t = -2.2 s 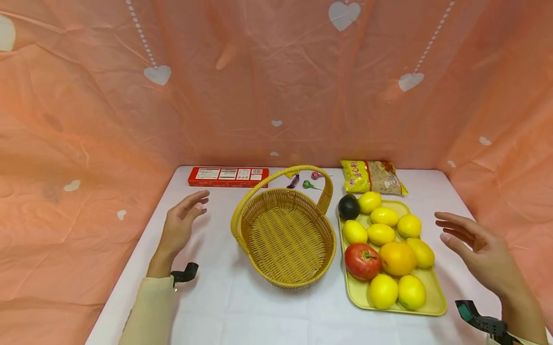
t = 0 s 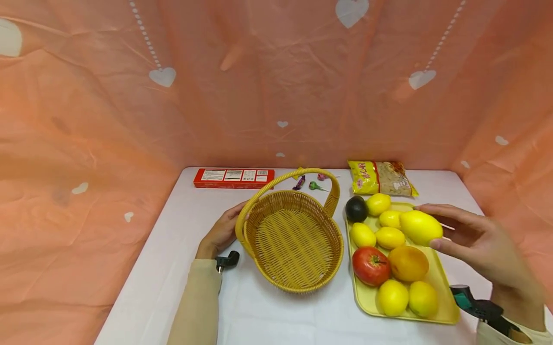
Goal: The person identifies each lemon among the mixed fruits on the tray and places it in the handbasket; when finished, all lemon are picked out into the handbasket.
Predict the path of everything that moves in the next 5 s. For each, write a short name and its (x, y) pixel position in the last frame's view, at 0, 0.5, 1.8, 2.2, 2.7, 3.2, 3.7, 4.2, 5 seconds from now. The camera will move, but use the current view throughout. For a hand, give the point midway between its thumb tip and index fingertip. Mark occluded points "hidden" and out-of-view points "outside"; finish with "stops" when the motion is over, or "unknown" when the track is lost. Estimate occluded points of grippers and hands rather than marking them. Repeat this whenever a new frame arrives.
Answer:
yellow lemon: (421, 227) (311, 227) (282, 256) stops
yellow lemon: (423, 299) (423, 299) (423, 299) (423, 299) (423, 299) (428, 305) (429, 303) (436, 293) (325, 253)
right hand: (422, 227) (312, 226) (280, 252) (325, 239) (407, 265) (429, 286) (420, 296) (432, 286) (325, 250)

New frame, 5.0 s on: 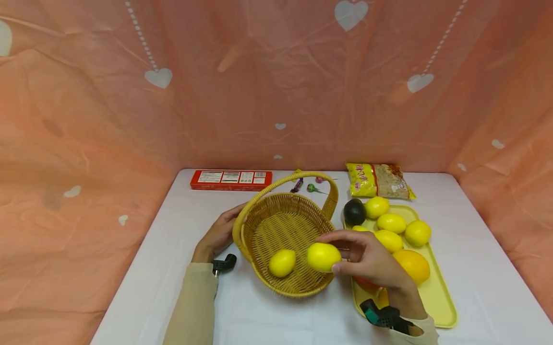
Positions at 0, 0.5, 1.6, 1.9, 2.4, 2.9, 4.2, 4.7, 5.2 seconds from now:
yellow lemon: (323, 257) (294, 275) (290, 251) stops
yellow lemon: (417, 233) (417, 233) (417, 233) (417, 233) (416, 239) (424, 226) (299, 267) (291, 261) (291, 261)
right hand: (322, 253) (287, 275) (406, 217) (410, 219) (414, 236) (425, 225) (287, 264) (382, 217) (402, 217)

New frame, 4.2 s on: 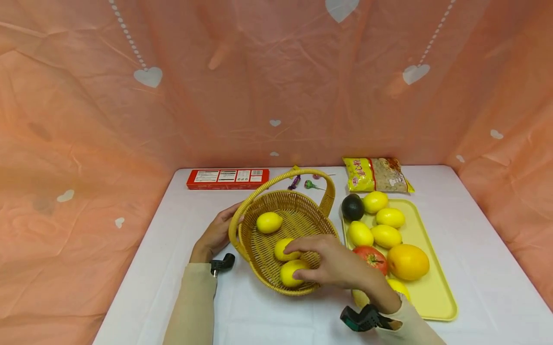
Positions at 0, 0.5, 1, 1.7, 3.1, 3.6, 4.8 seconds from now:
yellow lemon: (390, 218) (390, 218) (390, 218) (390, 217) (322, 265) (292, 274) (297, 275)
right hand: (286, 264) (380, 213) (401, 212) (393, 215) (319, 263) (287, 273) (408, 207)

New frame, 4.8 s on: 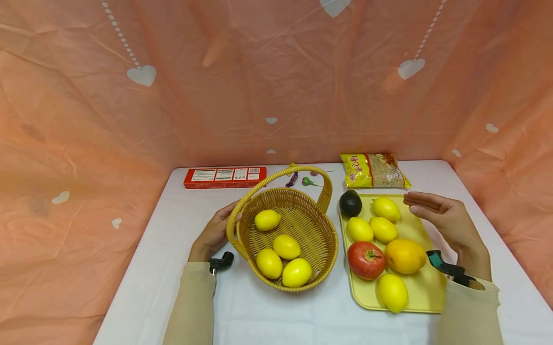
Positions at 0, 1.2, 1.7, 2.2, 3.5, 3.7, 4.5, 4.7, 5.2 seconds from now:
yellow lemon: (386, 210) (387, 208) (390, 202) (354, 235) (306, 271) (320, 264) (317, 259) (308, 253) (308, 253)
right hand: (406, 203) (383, 205) (386, 199) (348, 233) (291, 270) (306, 263) (305, 249) (330, 229) (381, 217)

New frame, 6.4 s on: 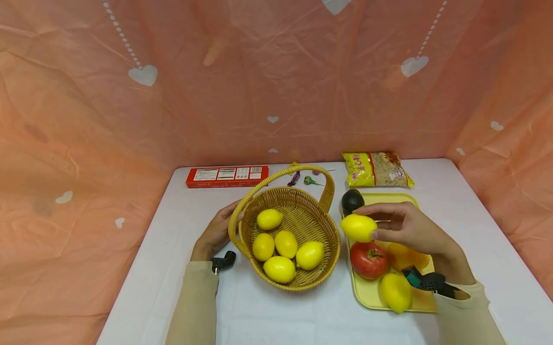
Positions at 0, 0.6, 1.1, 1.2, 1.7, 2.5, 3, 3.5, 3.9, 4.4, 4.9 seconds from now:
yellow lemon: (359, 227) (306, 270) (299, 269) stops
yellow lemon: (361, 228) (361, 228) (361, 228) (361, 228) (361, 228) (360, 229) (362, 226) (354, 224) (332, 243) (317, 256) (317, 256)
right hand: (360, 224) (299, 268) (296, 260) (309, 247) (350, 220) (356, 228) (355, 225) (351, 221) (329, 239) (310, 254) (310, 255)

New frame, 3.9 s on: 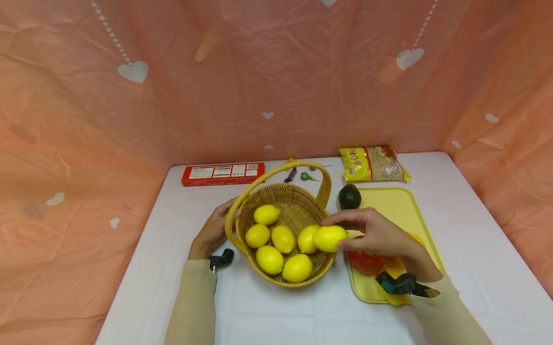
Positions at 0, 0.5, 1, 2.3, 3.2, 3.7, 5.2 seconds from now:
yellow lemon: (330, 239) (316, 252) (315, 252) (314, 242) (314, 242) (314, 242) hidden
yellow lemon: (396, 296) (396, 296) (396, 296) (396, 296) (388, 284) (386, 287) (298, 245)
right hand: (327, 235) (308, 250) (308, 251) (386, 242) (391, 280) (389, 285) (293, 242)

